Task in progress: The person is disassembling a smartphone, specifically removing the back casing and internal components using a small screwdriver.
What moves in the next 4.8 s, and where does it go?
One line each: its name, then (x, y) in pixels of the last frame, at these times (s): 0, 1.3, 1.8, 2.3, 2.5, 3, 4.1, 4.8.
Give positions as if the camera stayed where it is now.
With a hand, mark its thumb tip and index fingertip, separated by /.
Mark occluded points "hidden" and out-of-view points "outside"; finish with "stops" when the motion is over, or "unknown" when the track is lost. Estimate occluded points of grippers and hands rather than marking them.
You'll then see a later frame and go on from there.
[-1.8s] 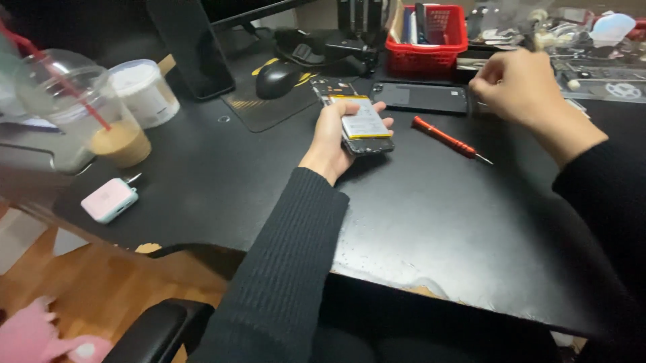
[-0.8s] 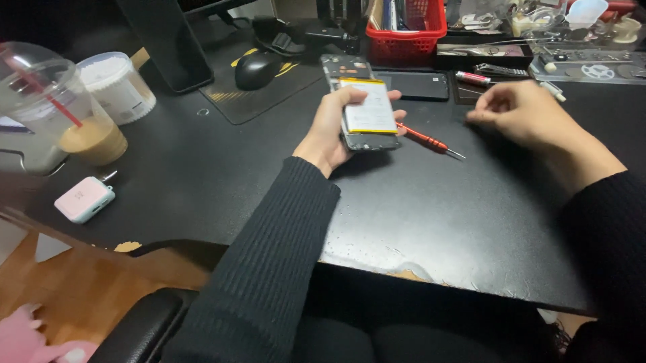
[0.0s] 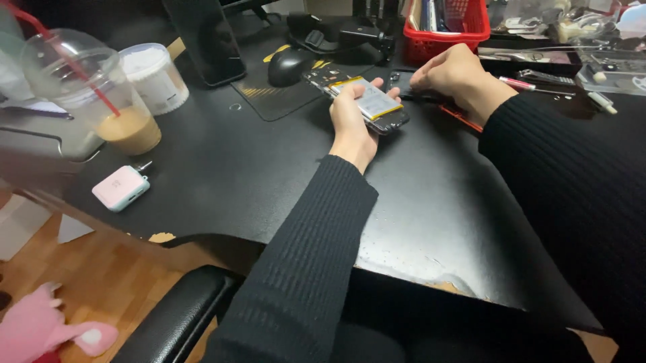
opened smartphone body: (356, 98) (387, 103) (382, 101) (297, 104) (285, 104) (295, 99) (453, 176) (460, 151)
white battery with yellow edges: (369, 100) (412, 98) (416, 86) (370, 94) (352, 97) hidden (360, 110) (360, 110)
small red screwdriver: (462, 118) (462, 118) (462, 118) (462, 118) (462, 118) (462, 118) outside (592, 88)
left hand: (362, 91)/(365, 82) (411, 93)/(403, 88) (398, 70)/(387, 89) (279, 89)/(290, 85) (266, 94)/(283, 85) (265, 88)/(284, 76) (496, 154)/(475, 170) (491, 177)/(475, 131)
right hand: (412, 88)/(412, 82) (429, 96)/(426, 99) (427, 90)/(430, 89) (390, 87)/(381, 76) (356, 104)/(361, 109) (344, 122)/(347, 117) (636, 49)/(617, 65) (557, 85)/(598, 58)

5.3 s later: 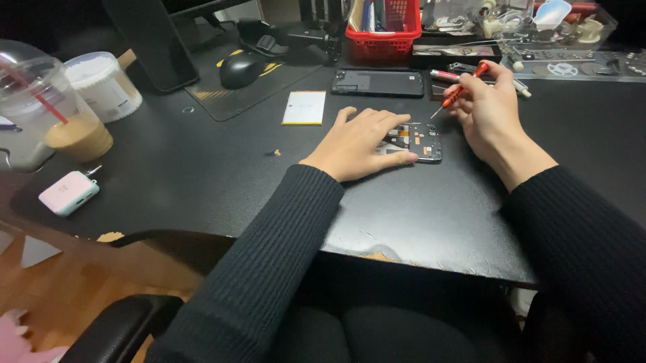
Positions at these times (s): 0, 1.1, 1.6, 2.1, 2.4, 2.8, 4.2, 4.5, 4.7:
small red screwdriver: (459, 90) hidden hidden hidden (524, 121) (519, 98) (475, 84) (461, 89) (448, 92)
small clear plastic container: hidden hidden hidden hidden (490, 118) (492, 115) hidden (508, 109) (508, 109)
left hand: (417, 159)/(408, 118) (416, 152)/(404, 128) (416, 151)/(405, 127) (418, 155)/(406, 130) (418, 155)/(405, 131) (419, 157)/(406, 133) (424, 161)/(409, 111) (425, 163)/(406, 104) (425, 163)/(405, 104)

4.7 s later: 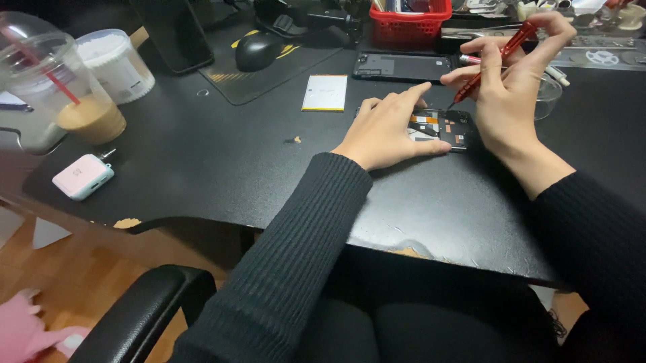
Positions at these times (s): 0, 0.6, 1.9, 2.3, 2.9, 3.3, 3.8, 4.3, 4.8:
small red screwdriver: (490, 67) (485, 67) (466, 59) (466, 57) (452, 71) (476, 53) stops
left hand: (450, 148)/(429, 85) (450, 148)/(430, 87) (462, 144)/(435, 89) outside/(384, 297) (256, 243)/(273, 212) (233, 265)/(252, 239) unknown
right hand: (490, 37)/(520, 26) (483, 36)/(514, 24) (456, 61)/(486, 6) (458, 57)/(484, 2) (444, 70)/(473, 23) (463, 56)/outside (461, 60)/(501, 1) (475, 61)/(500, 5) (463, 48)/(501, 7)

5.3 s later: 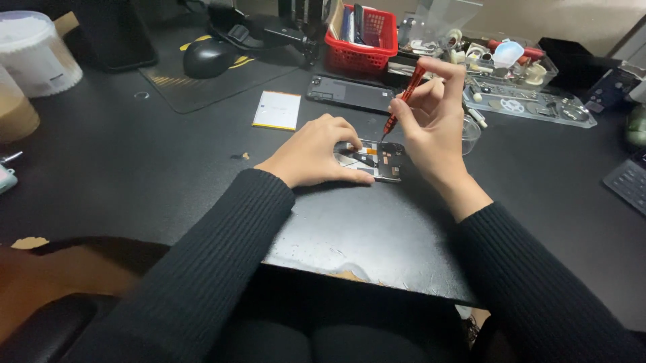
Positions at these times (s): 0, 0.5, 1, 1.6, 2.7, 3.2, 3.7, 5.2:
small red screwdriver: (402, 103) (398, 100) (389, 93) (386, 97) (393, 96) (393, 97) (389, 97) (384, 97)
left hand: (370, 185)/(359, 157) (374, 179)/(357, 148) (369, 175)/(356, 149) (371, 173)/(357, 147) (370, 174)/(357, 147) (370, 173)/(356, 147) (368, 174)/(354, 147) (362, 174)/(348, 149)
right hand: (395, 100)/(420, 68) (396, 103)/(417, 58) (376, 90)/(401, 53) (382, 97)/(399, 57) (391, 99)/(404, 60) (382, 97)/(408, 59) (389, 101)/(402, 58) (374, 106)/(397, 57)

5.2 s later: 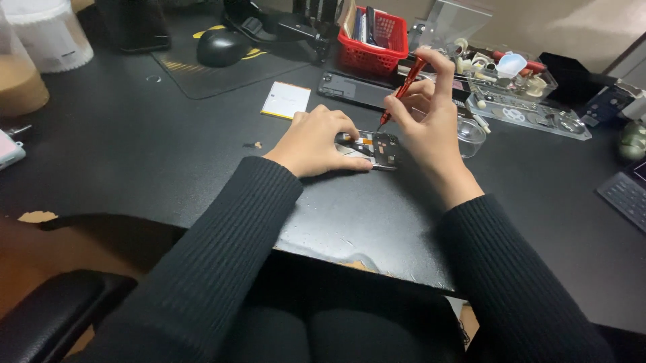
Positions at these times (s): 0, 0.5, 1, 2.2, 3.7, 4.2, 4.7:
small red screwdriver: (400, 93) (410, 94) (459, 74) (520, 86) (405, 111) (403, 107) (401, 106)
right hand: (389, 101)/(417, 54) (408, 100)/(427, 57) (453, 80)/(492, 39) (522, 72)/(529, 66) (400, 99)/(427, 75) (392, 105)/(422, 70) (398, 111)/(417, 59)

